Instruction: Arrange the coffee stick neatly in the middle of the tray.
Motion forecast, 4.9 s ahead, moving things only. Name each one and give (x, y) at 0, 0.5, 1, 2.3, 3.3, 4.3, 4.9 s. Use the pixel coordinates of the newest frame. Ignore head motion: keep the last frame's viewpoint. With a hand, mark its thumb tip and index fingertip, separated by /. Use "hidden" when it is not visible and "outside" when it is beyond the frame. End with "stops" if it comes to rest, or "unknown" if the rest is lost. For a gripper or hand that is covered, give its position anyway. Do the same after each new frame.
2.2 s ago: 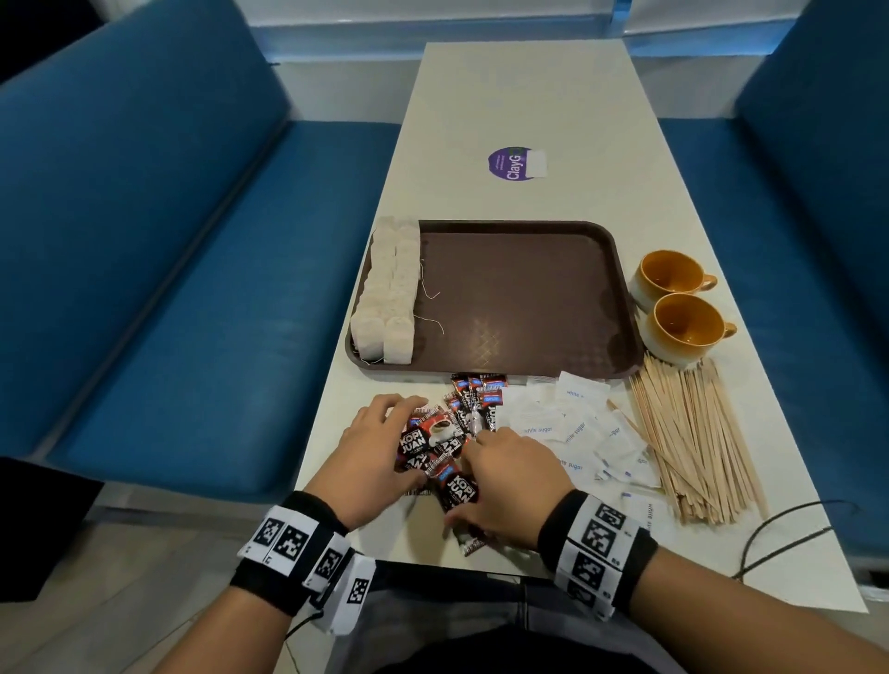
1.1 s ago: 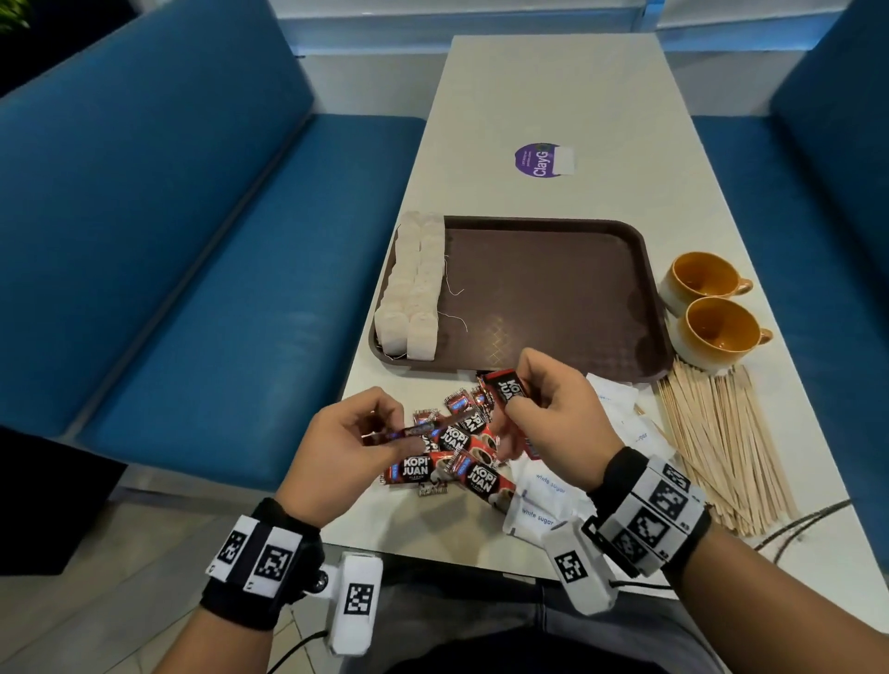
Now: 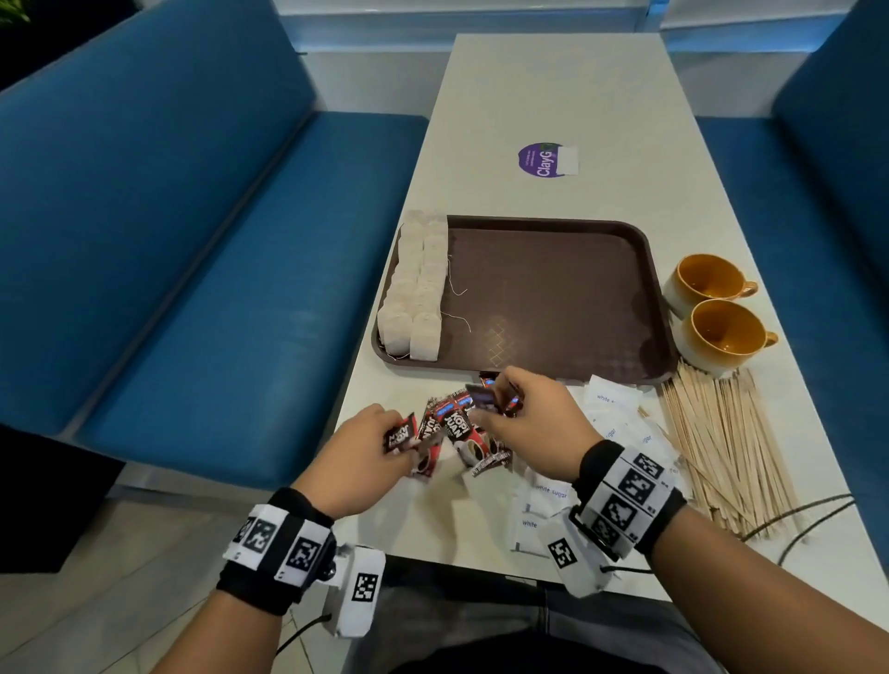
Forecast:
bunch of red and black coffee sticks: (451, 428) (448, 422) (454, 419) (445, 438) (464, 430) (516, 416) (466, 451)
left hand: (416, 448)/(399, 452) (430, 428)/(413, 415) (390, 417)/(380, 416) (435, 437)/(425, 422) (451, 426)/(438, 416) (502, 429)/(541, 383) (448, 458)/(468, 412)
right hand: (473, 413)/(503, 411) (483, 403)/(478, 407) (453, 434)/(464, 411) (543, 370)/(531, 374) (489, 451)/(453, 449) (573, 374)/(558, 374) (524, 423)/(533, 414)

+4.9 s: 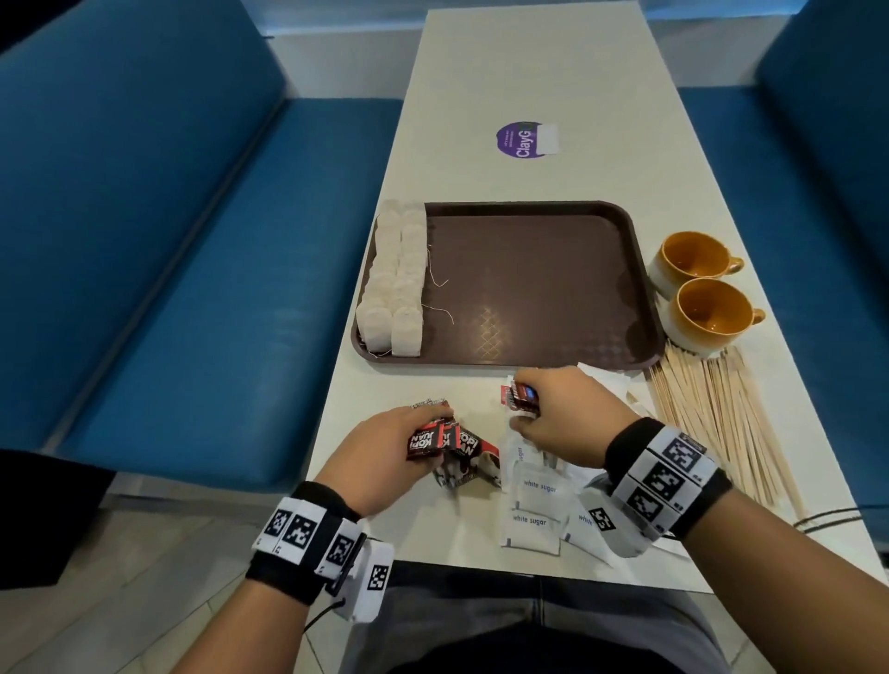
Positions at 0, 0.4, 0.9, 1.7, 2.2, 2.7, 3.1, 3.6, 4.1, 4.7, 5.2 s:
bunch of red and black coffee sticks: (453, 447) (433, 432) (436, 437) (430, 413) (423, 385) (441, 386) (427, 408) (431, 396) (427, 388) (399, 341) (401, 320)
Kopi Juan coffee stick: hidden hidden hidden hidden hidden hidden hidden (458, 418) (501, 354) (480, 335) (473, 203)
left hand: (435, 456)/(454, 408) (416, 429)/(404, 412) (417, 440)/(407, 419) (435, 441)/(405, 418) (444, 391)/(442, 373) (482, 387)/(464, 374) (439, 381)/(461, 381) (455, 371)/(461, 370) (464, 361)/(459, 367) (424, 307)/(425, 325) (412, 296)/(411, 291)
right hand: (510, 417)/(519, 407) (460, 451)/(481, 433) (479, 380)/(467, 356) (464, 418)/(475, 384) (466, 384)/(462, 371) (465, 428)/(434, 377) (444, 425)/(436, 382) (461, 426)/(475, 397) (530, 363)/(520, 352) (512, 328)/(513, 321) (498, 209)/(504, 196)

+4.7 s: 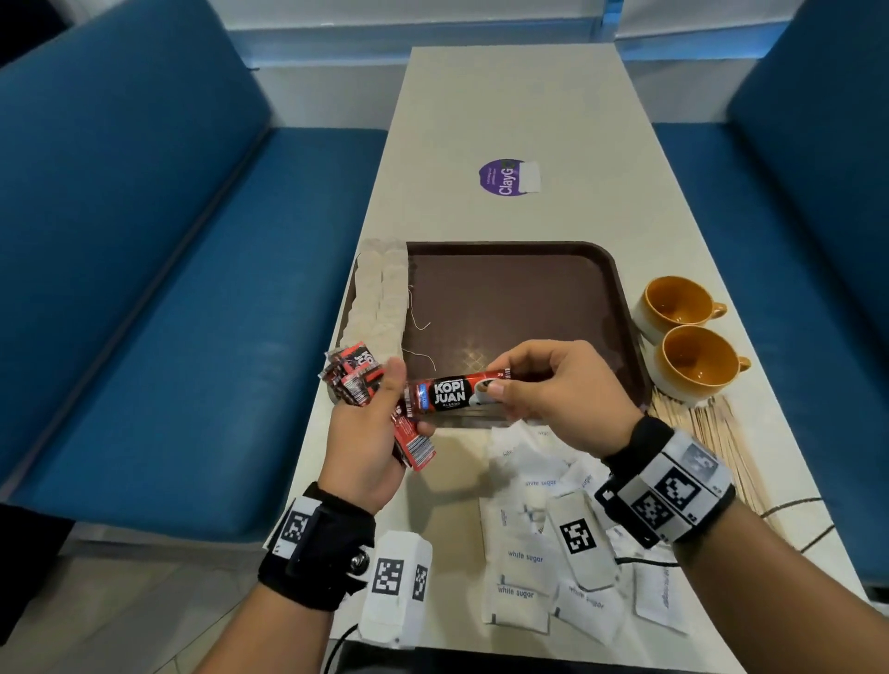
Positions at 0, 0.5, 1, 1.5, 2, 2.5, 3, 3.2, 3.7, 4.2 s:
bunch of red and black coffee sticks: (375, 400) (377, 379) (375, 377) (375, 386) (373, 385) (373, 393) (365, 402) (354, 397) (343, 384) (346, 363)
Kopi Juan coffee stick: (461, 392) (452, 246) (435, 252) stops
Kopi Juan coffee stick: hidden hidden hidden hidden hidden (425, 380) (441, 362) (432, 376) (430, 354) (463, 311)
left hand: (401, 364)/(403, 381) (388, 354)/(388, 345) (402, 382)/(409, 353) (407, 391)/(411, 363) (408, 391)/(413, 365) (415, 393)/(421, 374) (391, 384)/(408, 393) (408, 394)/(394, 388) (393, 374)/(385, 376) (395, 370)/(377, 353)
right hand: (494, 387)/(495, 379) (480, 255)/(486, 242) (451, 257)/(457, 244) (454, 251)/(462, 237) (464, 225)/(458, 224) (418, 357)/(412, 329) (469, 357)/(469, 350) (452, 360)/(453, 364) (455, 354)/(448, 345) (456, 300)/(431, 284)

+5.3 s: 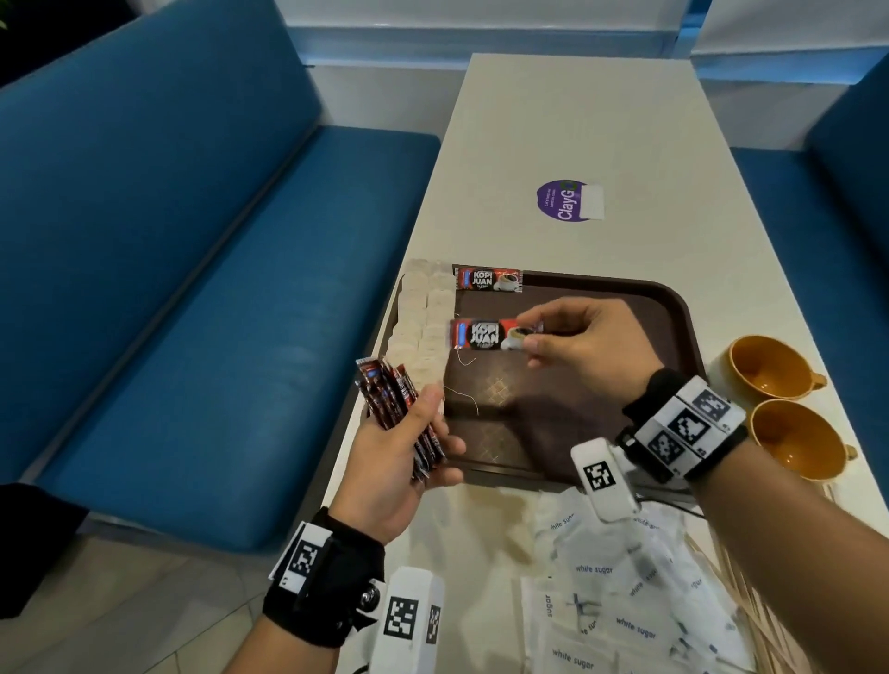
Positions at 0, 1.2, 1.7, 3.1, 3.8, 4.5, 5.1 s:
bunch of red and black coffee sticks: (400, 414) (397, 419) (392, 419) (347, 450) (379, 441) (386, 434) (388, 437)
Kopi Juan coffee stick: (493, 335) (486, 291) stops
Kopi Juan coffee stick: hidden hidden hidden (459, 443) (501, 349) (488, 295) (485, 304)
left hand: (438, 391)/(443, 410) (431, 403)/(434, 403) (424, 429)/(434, 394) (419, 453)/(404, 456) (407, 415)/(421, 421) (411, 420)/(425, 397) (414, 426)/(426, 406)
right hand: (526, 347)/(521, 329) (502, 294)/(504, 289) (499, 285)/(491, 282) (502, 424)/(518, 397) (536, 351)/(539, 334) (509, 305)/(507, 300) (503, 303)/(500, 298)

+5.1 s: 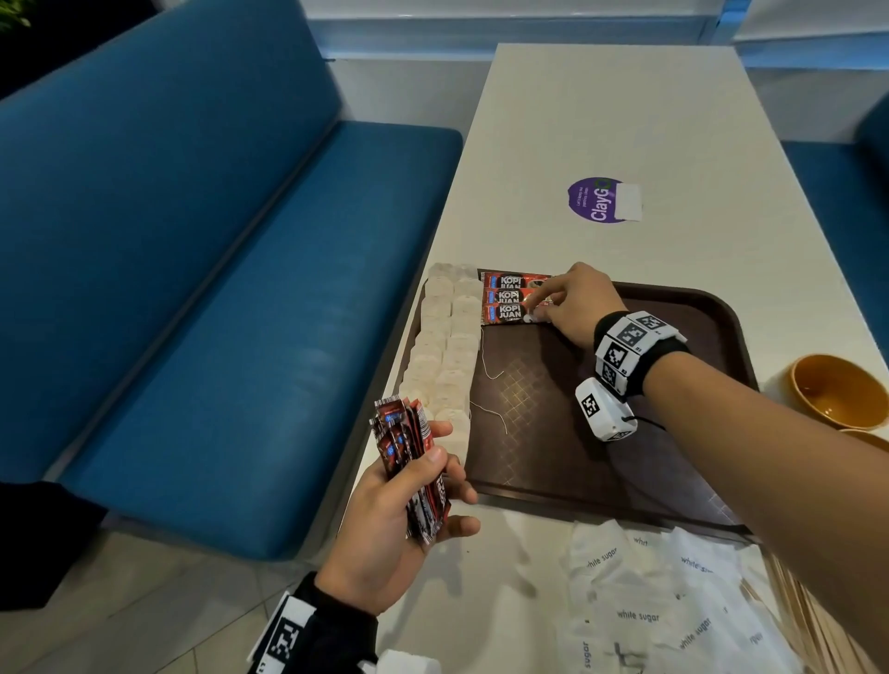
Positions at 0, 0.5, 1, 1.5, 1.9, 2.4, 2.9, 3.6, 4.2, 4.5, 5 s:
bunch of red and black coffee sticks: (413, 464) (414, 465) (419, 472) (436, 509) (403, 509) (391, 480) (432, 499) (348, 463) (338, 439) (373, 456) (387, 456)
Kopi Juan coffee stick: hidden hidden hidden (488, 491) (517, 462) (484, 459) (540, 491) (480, 449) (511, 374) (521, 329) (516, 322)
left hand: (441, 453)/(454, 429) (445, 454)/(455, 431) (458, 505)/(484, 456) (486, 532)/(493, 493) (455, 492)/(464, 497) (465, 502)/(436, 494) (494, 533)/(494, 554) (432, 474)/(393, 483) (394, 423)/(382, 436) (428, 455)/(409, 442) (432, 459)/(433, 426)
right hand: (534, 312)/(530, 306) (527, 319)/(532, 310) (508, 311)/(509, 310) (482, 476)/(477, 423) (514, 476)/(533, 468) (532, 479)/(519, 480) (555, 477)/(547, 425) (536, 473)/(544, 464) (555, 381)/(553, 362) (549, 337)/(549, 323) (542, 327)/(542, 315)

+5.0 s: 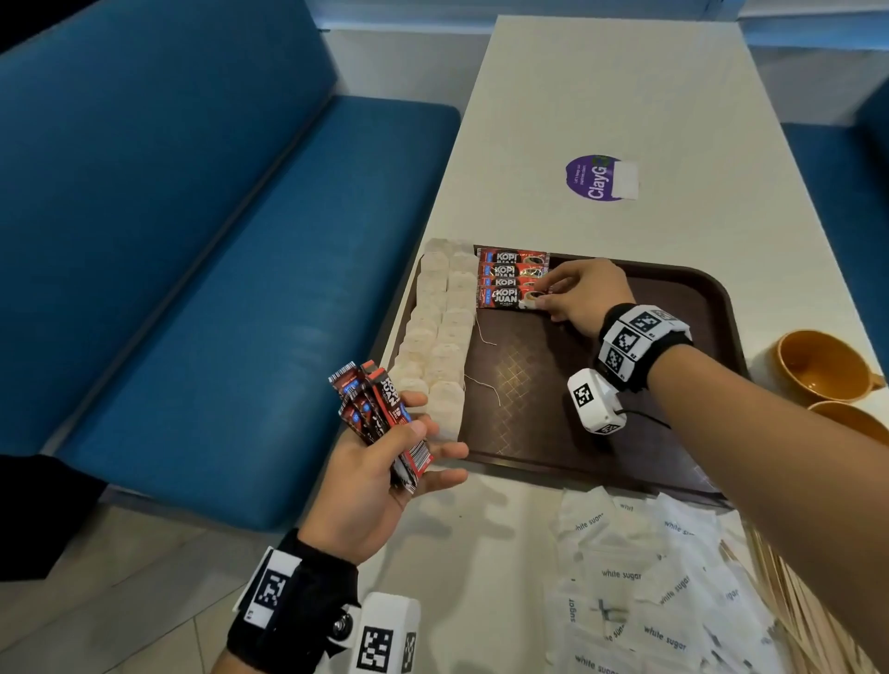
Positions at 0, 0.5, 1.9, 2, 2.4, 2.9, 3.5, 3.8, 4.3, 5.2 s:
bunch of red and black coffee sticks: (382, 422) (386, 423) (385, 441) (380, 435) (373, 421) (376, 440) (404, 439) (411, 437) (419, 434) (437, 483)
Kopi Juan coffee stick: hidden hidden (478, 451) (476, 451) (479, 451) (530, 333) (513, 312) (512, 311) (515, 318) (515, 318)
Kopi Juan coffee stick: hidden hidden hidden hidden hidden hidden (416, 407) (423, 406) (439, 401) (516, 481)
left hand: (426, 426)/(428, 395) (419, 445)/(434, 409) (477, 486)/(434, 473) (468, 478)/(424, 466) (449, 455)/(414, 461) (419, 428)/(422, 428) (427, 440)/(448, 422) (435, 440)/(456, 421) (444, 442)/(458, 421) (476, 476)/(501, 474)
right hand: (536, 302)/(537, 291) (538, 288)/(539, 287) (511, 475)/(494, 474) (519, 457)/(497, 461) (523, 442)/(521, 431) (568, 345)/(568, 329) (538, 317)/(539, 309) (530, 320)/(534, 312) (528, 300)/(529, 300) (540, 464)/(516, 463)

